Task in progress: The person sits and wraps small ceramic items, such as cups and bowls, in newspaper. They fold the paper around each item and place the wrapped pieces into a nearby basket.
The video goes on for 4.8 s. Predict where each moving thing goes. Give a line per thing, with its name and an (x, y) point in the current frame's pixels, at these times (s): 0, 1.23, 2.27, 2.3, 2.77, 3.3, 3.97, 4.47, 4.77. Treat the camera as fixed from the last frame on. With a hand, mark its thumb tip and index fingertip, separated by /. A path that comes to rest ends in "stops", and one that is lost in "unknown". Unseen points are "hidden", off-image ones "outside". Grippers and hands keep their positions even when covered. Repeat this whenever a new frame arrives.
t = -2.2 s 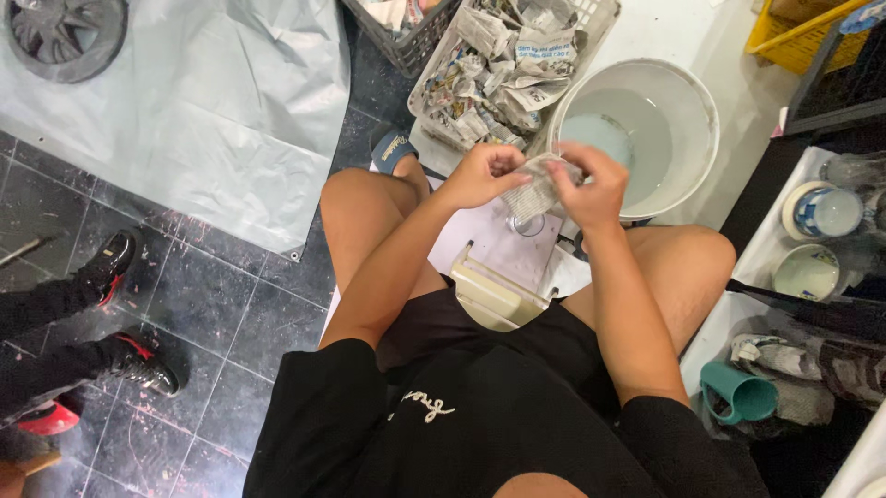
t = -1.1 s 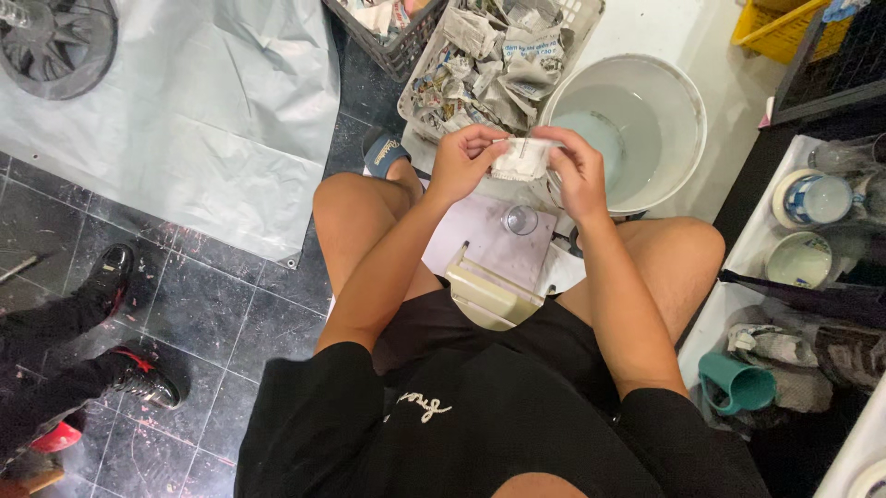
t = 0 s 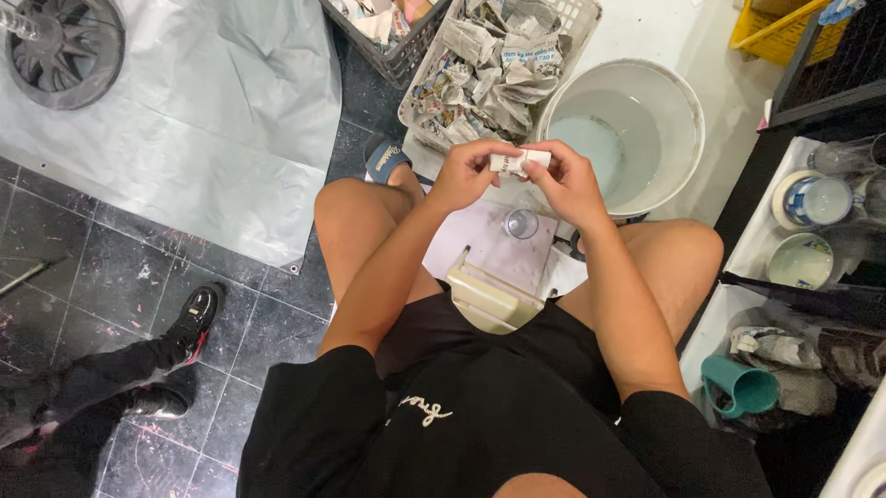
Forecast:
newspaper sheet with blue headlines: hidden hidden hidden hidden hidden hidden (698, 163) (478, 154) (483, 166)
left hand: (496, 168)/(516, 151) (519, 183)/(532, 154) (598, 235)/(626, 224) (598, 235)/(627, 225) (592, 241)/(619, 231) (573, 247)/(601, 236) (541, 203)/(557, 196) (427, 145)/(472, 125) (445, 142)/(493, 131)
right hand: (526, 165)/(524, 150) (533, 120)/(523, 67) unknown

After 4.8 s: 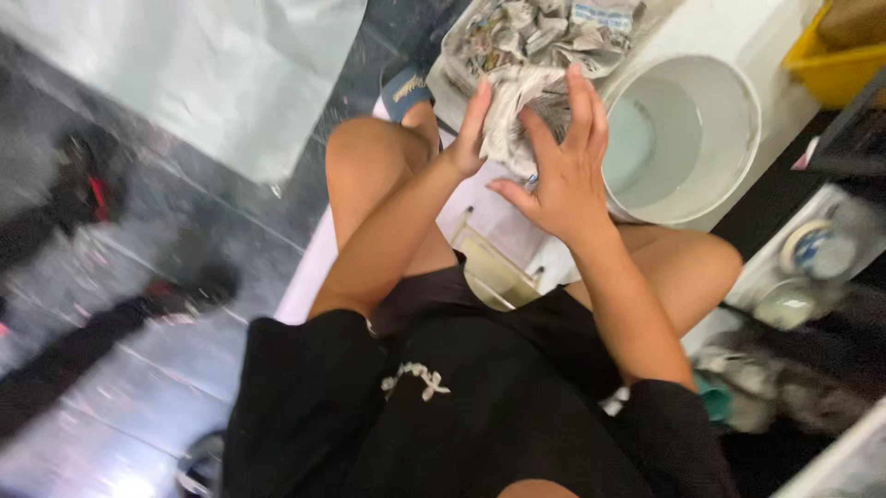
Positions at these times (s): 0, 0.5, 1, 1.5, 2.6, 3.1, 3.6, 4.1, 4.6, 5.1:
newspaper sheet with blue headlines: (523, 118) (532, 100) (530, 143) (552, 164) (554, 106) (576, 133) (594, 122) (606, 99) (571, 82) (584, 91)
pale green ceramic bowl: hidden hidden hidden hidden (556, 90) (607, 142) (654, 162) (652, 193) (766, 244) (756, 283)
left hand: (481, 77)/(537, 77) (483, 62)/(538, 63) (525, 93)/(554, 114) (519, 93)/(563, 121) (479, 66)/(523, 77) (535, 80)/(562, 93) (575, 91)/(575, 107) (578, 66)/(568, 84) (550, 46)/(553, 18) (572, 75)/(573, 61)
right hand: (491, 173)/(525, 114) (508, 158)/(561, 136) (565, 171)/(559, 146) (652, 116)/(666, 94) (611, 188)/(614, 173) (657, 142)/(628, 157) (631, 170)/(613, 152) (633, 177)/(628, 156) (721, 219)/(724, 207) (745, 251)/(748, 239)

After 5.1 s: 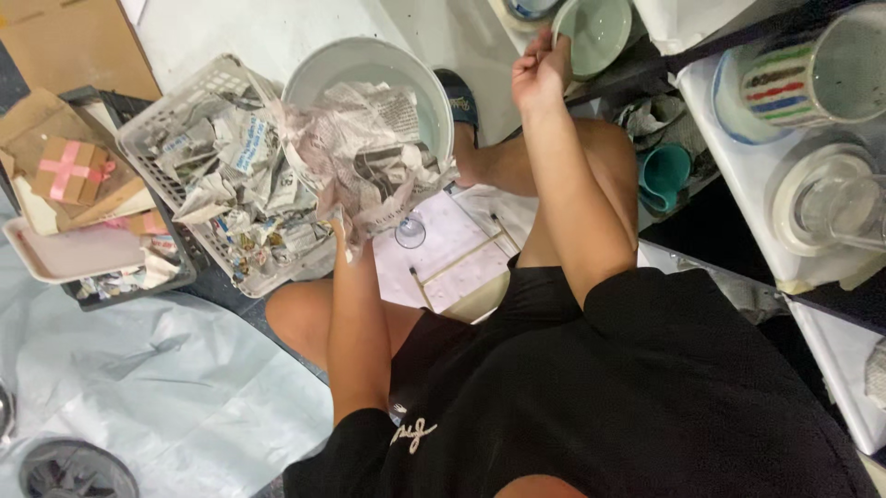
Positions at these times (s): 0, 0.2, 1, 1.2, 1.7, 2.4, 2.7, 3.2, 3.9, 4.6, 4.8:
newspaper sheet with blue headlines: (363, 155) (369, 156) (374, 157) (381, 152) (377, 182) (344, 203) (344, 200) (335, 214) (346, 231) (376, 217) (361, 212)
pale green ceramic bowl: (592, 30) (590, 29) (585, 16) (590, 16) (519, 47) stops
left hand: (343, 168)/(338, 159) (347, 168)/(343, 160) (348, 168)/(349, 163) (347, 163)/(349, 160) (342, 183)/(340, 182) (330, 243)/(286, 229) (310, 230)/(296, 230) (274, 264)/(276, 258) (273, 274)/(247, 266) (334, 232)/(328, 229) (306, 238)/(302, 239)
right hand: (565, 23)/(550, 20) (569, 19)/(553, 16) (574, 20)/(555, 18) (577, 26)/(554, 31) (399, 143)/(381, 116) (350, 154)/(369, 155) (356, 148)/(363, 151) (371, 154)/(356, 132) (381, 190)/(371, 185) (381, 195)/(370, 191) (367, 179)/(345, 170)

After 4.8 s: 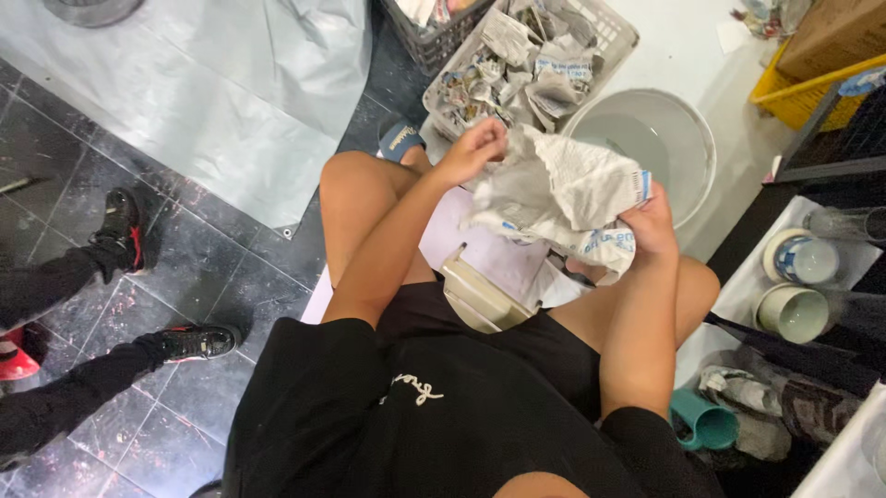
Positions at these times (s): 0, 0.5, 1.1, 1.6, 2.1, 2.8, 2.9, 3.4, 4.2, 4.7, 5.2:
newspaper sheet with blue headlines: (561, 196) (521, 182) (536, 180) (557, 176) (559, 164) (554, 187) (553, 185) (554, 184) (539, 170) (531, 163) (552, 184)
left hand: (504, 143)/(500, 139) (456, 102)/(440, 70) (458, 97)/(459, 87) (475, 124)/(476, 115) (471, 142)/(472, 133) (454, 149)/(457, 147) (458, 145)/(467, 134) (468, 155)/(477, 146) (429, 125)/(458, 129) (448, 115)/(441, 80) (538, 189)/(542, 170)
right hand: (611, 200)/(610, 176) (610, 190)/(603, 185) (635, 186)/(632, 180) (657, 184)/(651, 171) (646, 174)/(645, 162) (655, 181)/(660, 175) (653, 179)/(670, 158) (641, 188)/(649, 170) (648, 207)/(626, 184) (629, 178)/(646, 178) (582, 199)/(594, 182)

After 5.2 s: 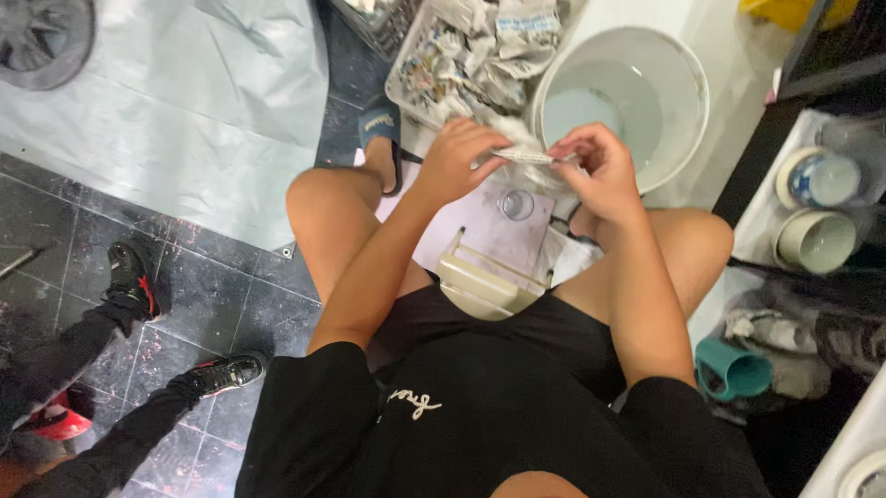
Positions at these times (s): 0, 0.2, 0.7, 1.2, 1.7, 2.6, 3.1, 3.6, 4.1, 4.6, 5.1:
newspaper sheet with blue headlines: (521, 155) (523, 165) (519, 169) (554, 161) (554, 171) (506, 115) (526, 125) (528, 116) (530, 118) (533, 179) (528, 167)
left hand: (506, 164)/(506, 144) (501, 160)/(503, 149) (502, 161)/(501, 150) (474, 133)/(468, 128) (469, 124)/(462, 90) (488, 133)/(483, 127) (503, 146)/(506, 129) (485, 140)/(490, 127) (475, 141)/(485, 131) (465, 151)/(480, 158) (473, 131)/(487, 101)
right hand: (555, 165)/(565, 144) (542, 177)/(549, 146) (563, 156)/(553, 148) (674, 116)/(670, 113) (658, 134)/(650, 132) (544, 145)/(547, 117) (539, 147)/(552, 117) (545, 140)/(544, 130) (545, 144)/(545, 131) (575, 125)/(568, 96) (545, 151)/(564, 101)

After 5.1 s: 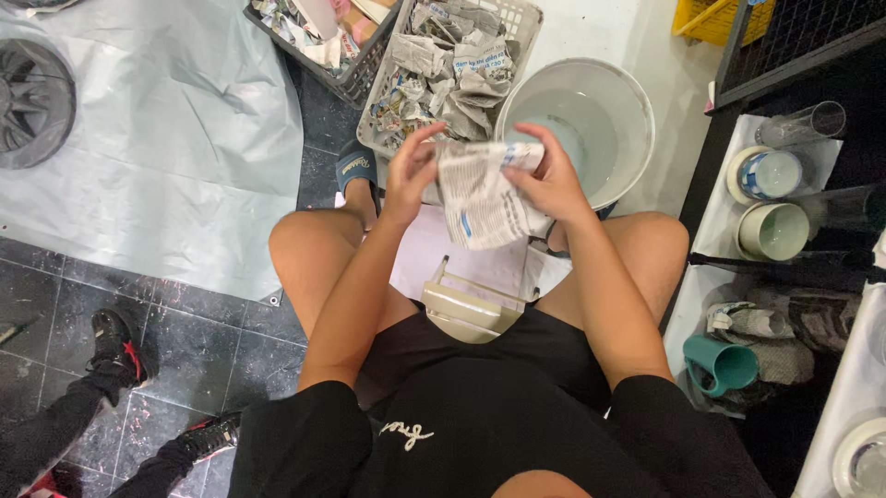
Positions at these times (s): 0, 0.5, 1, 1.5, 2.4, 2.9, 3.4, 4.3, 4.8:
newspaper sheet with blue headlines: (491, 191) (486, 172) (486, 162) (485, 166) (476, 170) (454, 198) (460, 169) (457, 176) (457, 189)
left hand: (435, 165)/(444, 136) (450, 162)/(458, 152) (456, 172)/(459, 158) (451, 172)/(452, 154) (427, 150)/(445, 141) (443, 190)/(449, 170) (448, 183)/(444, 158) (450, 182)/(448, 160) (456, 193)/(459, 181)
right hand: (504, 174)/(514, 127) (501, 169)/(499, 162) (502, 169)/(501, 162) (505, 167)/(502, 155) (514, 174)/(494, 173) (464, 207)/(460, 162) (465, 185)/(465, 179) (477, 174)/(474, 162) (473, 181)/(464, 163)

